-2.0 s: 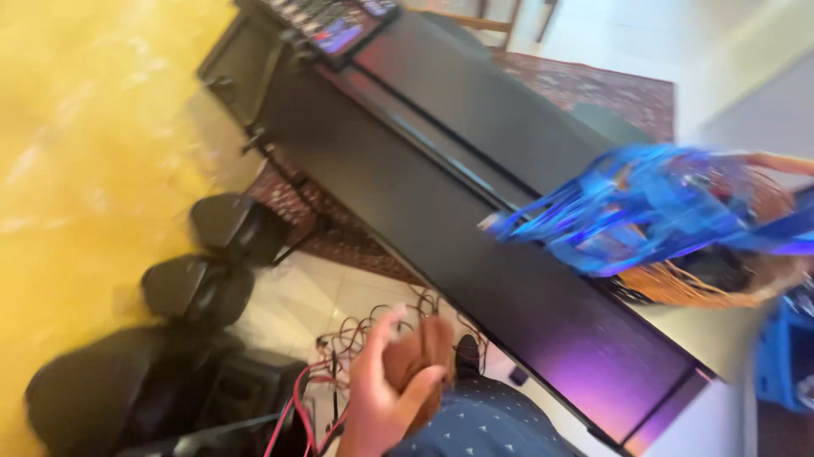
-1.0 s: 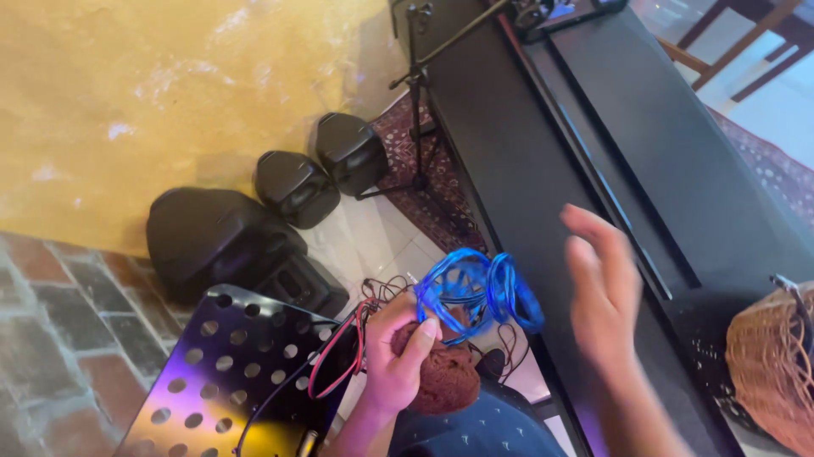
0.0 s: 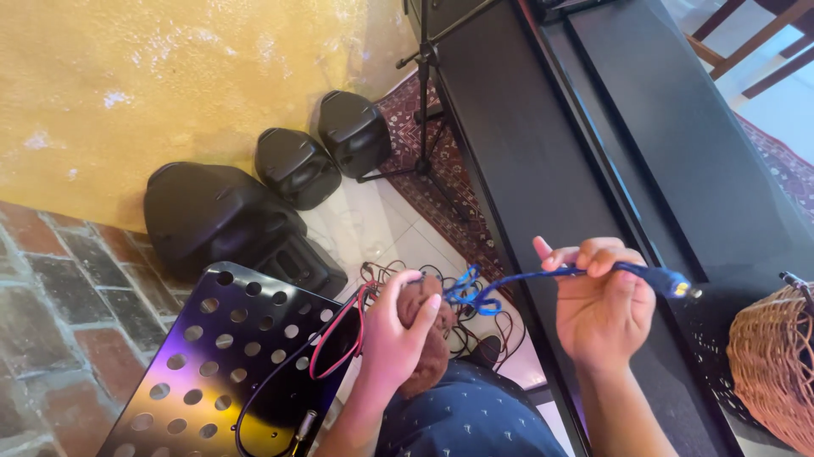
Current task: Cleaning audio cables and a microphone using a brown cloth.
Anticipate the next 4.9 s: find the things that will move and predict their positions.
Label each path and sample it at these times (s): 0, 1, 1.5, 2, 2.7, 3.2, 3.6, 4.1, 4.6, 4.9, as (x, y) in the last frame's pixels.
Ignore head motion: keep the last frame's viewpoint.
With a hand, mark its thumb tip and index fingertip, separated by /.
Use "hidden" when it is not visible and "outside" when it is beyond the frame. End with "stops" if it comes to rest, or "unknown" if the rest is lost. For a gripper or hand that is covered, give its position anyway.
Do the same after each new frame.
brown cloth: (426, 333) (373, 345) (417, 335) (461, 306) (456, 344) (439, 303) (418, 309) (466, 351) (499, 331) (435, 303)
blue audio cable: (521, 279) (434, 298) (467, 286) (440, 287) (485, 304) (463, 310) (490, 267) (432, 270) (452, 273) (472, 324)
left hand: (435, 298)/(417, 275) (382, 378)/(363, 334) (388, 345)/(367, 313) (465, 340)/(437, 281) (465, 319)/(457, 290) (410, 284)/(401, 265) (375, 290)/(398, 266) (446, 294)/(466, 286) (480, 328)/(491, 298) (421, 268)/(447, 251)
right hand: (628, 275)/(596, 275) (460, 298)/(448, 277) (484, 297)/(467, 273) (462, 319)/(455, 301) (485, 321)/(482, 290) (485, 322)/(481, 317) (513, 300)/(499, 311) (478, 335)/(489, 338) (506, 329)/(488, 327) (492, 349)/(492, 354)

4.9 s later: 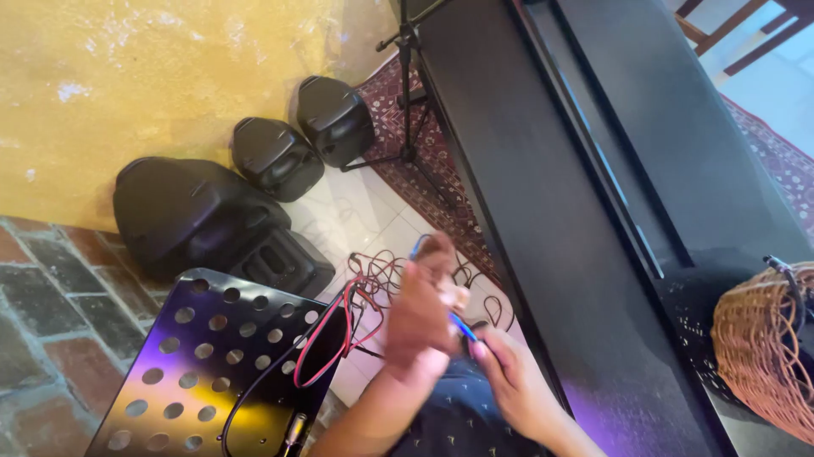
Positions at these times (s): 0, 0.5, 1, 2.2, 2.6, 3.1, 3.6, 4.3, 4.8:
brown cloth: (422, 305) (403, 306) (482, 359) (418, 349) (402, 333) (429, 347) (406, 324) (398, 324) (439, 354)
blue audio cable: (460, 325) (447, 311) (424, 261) (412, 276) (449, 356) (451, 313) (449, 350) (432, 342) (429, 263)
left hand: (407, 269)/(434, 251) (391, 258)/(422, 242) (487, 320)/(490, 310) (418, 291)/(437, 285) (406, 279)/(434, 295) (439, 299)/(475, 310) (414, 275)/(434, 269) (404, 275)/(421, 264) (447, 297)/(464, 294)
right hand: (481, 349)/(481, 354) (563, 425)/(556, 424) (485, 393)/(476, 335) (560, 424)/(564, 446) (527, 410)/(520, 407) (491, 387)/(464, 378) (486, 386)/(507, 396) (559, 425)/(567, 451) (476, 388)/(479, 326)

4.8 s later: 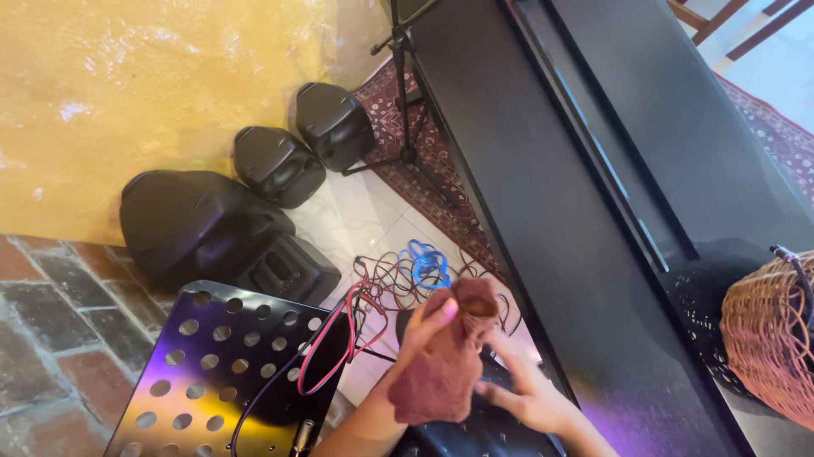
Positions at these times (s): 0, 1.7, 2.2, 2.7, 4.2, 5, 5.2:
brown cloth: (443, 358) (417, 340) (401, 331) (423, 348) (413, 384) (406, 359) (420, 360)
blue audio cable: (429, 267) (429, 266) (413, 248) (417, 254) (449, 363) (449, 276) (437, 280)
left hand: (448, 301)/(466, 297) (421, 289)/(442, 279) (403, 280)/(424, 270) (419, 287)/(435, 274) (450, 340)/(470, 353) (419, 310)/(448, 306) (423, 310)/(451, 298)

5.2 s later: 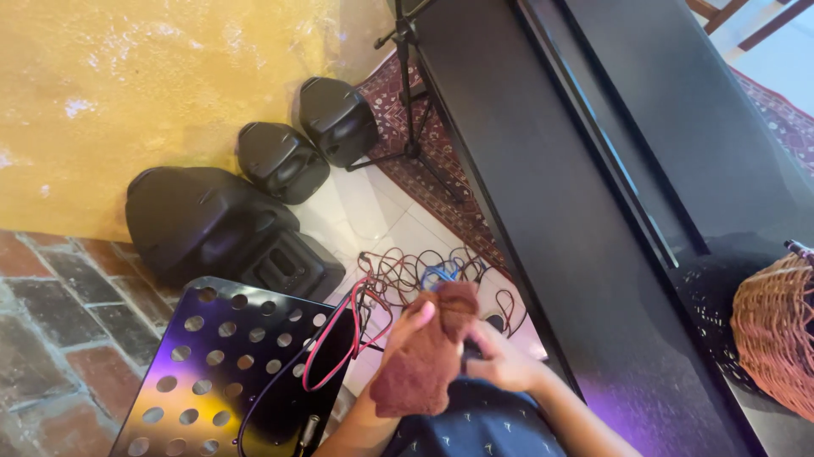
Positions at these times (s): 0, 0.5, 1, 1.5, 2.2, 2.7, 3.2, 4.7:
brown cloth: (424, 355) (406, 323) (363, 307) (429, 343) (448, 347) (429, 330) (413, 335) (433, 330)
blue audio cable: (441, 275) (453, 333) (445, 336) (488, 305) (460, 286) (471, 321) (468, 319) (403, 262)
left hand: (427, 305)/(456, 293) (393, 277)/(425, 264) (347, 260)/(371, 248) (420, 285)/(457, 281) (448, 287)/(471, 286) (422, 269)/(446, 271) (413, 268)/(438, 269) (423, 270)/(445, 266)
right hand: (466, 362)/(448, 321) (487, 398)/(506, 383) (535, 415)/(542, 416) (521, 396)/(505, 369) (478, 378)/(500, 372) (511, 379)/(530, 387) (517, 383)/(535, 393) (506, 395)/(524, 395)

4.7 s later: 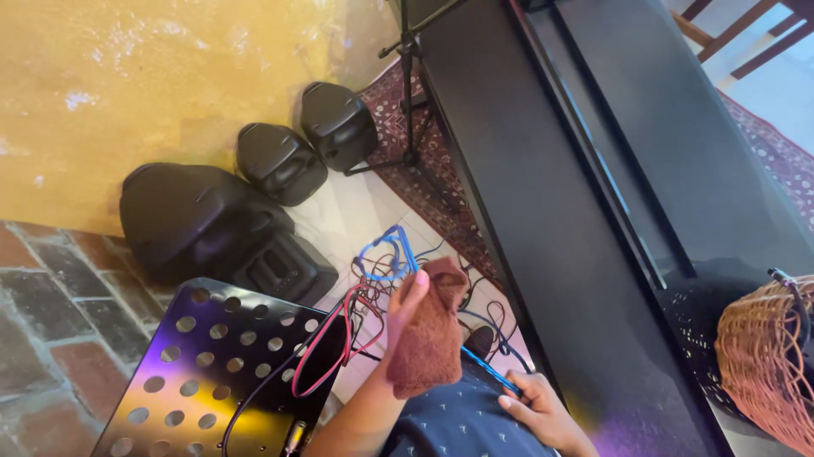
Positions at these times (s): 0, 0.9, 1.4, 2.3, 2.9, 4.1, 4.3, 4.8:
brown cloth: (429, 333) (392, 317) (393, 317) (403, 327) (466, 362) (463, 381) (463, 383) (439, 356)
blue audio cable: (401, 264) (381, 243) (409, 235) (422, 239) (478, 262) (483, 336) (483, 338) (462, 351)
left hand: (422, 272)/(443, 270) (381, 261)/(401, 259) (382, 260)/(406, 257) (396, 268)/(420, 261) (460, 306)/(470, 292) (464, 311)/(477, 314) (464, 312)/(481, 314) (435, 294)/(441, 288)
right hand: (498, 402)/(516, 402) (523, 403)/(518, 420) (526, 389)/(527, 412) (530, 391)/(531, 415) (473, 383)/(495, 320) (507, 397)/(510, 410) (506, 396)/(508, 408) (504, 387)/(504, 396)

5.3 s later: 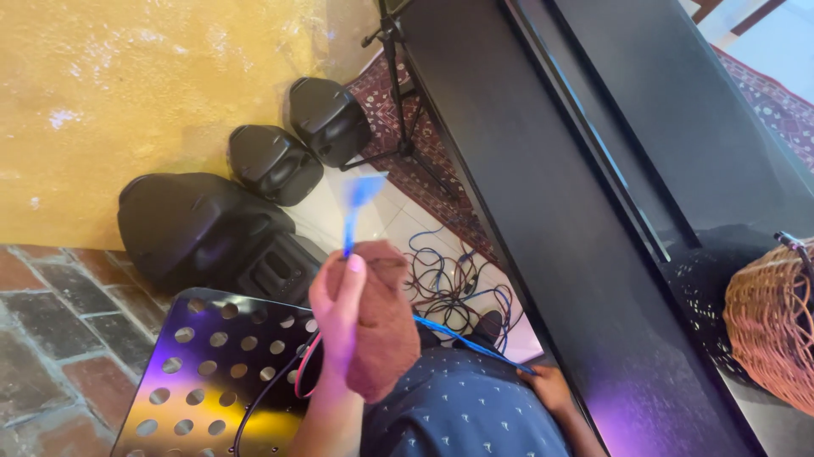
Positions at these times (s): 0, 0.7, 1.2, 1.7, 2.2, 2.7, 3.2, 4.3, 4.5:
brown cloth: (380, 320) (445, 371) (442, 357) (411, 323) (408, 328) (453, 331) (458, 327) (458, 316) (468, 328)
blue audio cable: (420, 320) (443, 282) (423, 272) (454, 330) (482, 289) (470, 293) (474, 291) (475, 296) (469, 299)
left hand: (357, 260)/(367, 249) (437, 329)/(434, 299) (436, 301)/(446, 279) (391, 257)/(420, 250) (422, 311)/(415, 269) (480, 329)/(478, 316) (472, 312)/(476, 308) (470, 321)/(467, 314) (468, 319)/(472, 323)
right hand: (520, 372)/(522, 381) (495, 345)/(493, 302) (457, 377)/(450, 337) (469, 345)/(488, 364) (510, 343)/(486, 329) (485, 350)/(473, 342) (487, 344)/(478, 333) (481, 343)/(494, 326) (483, 343)/(499, 325)

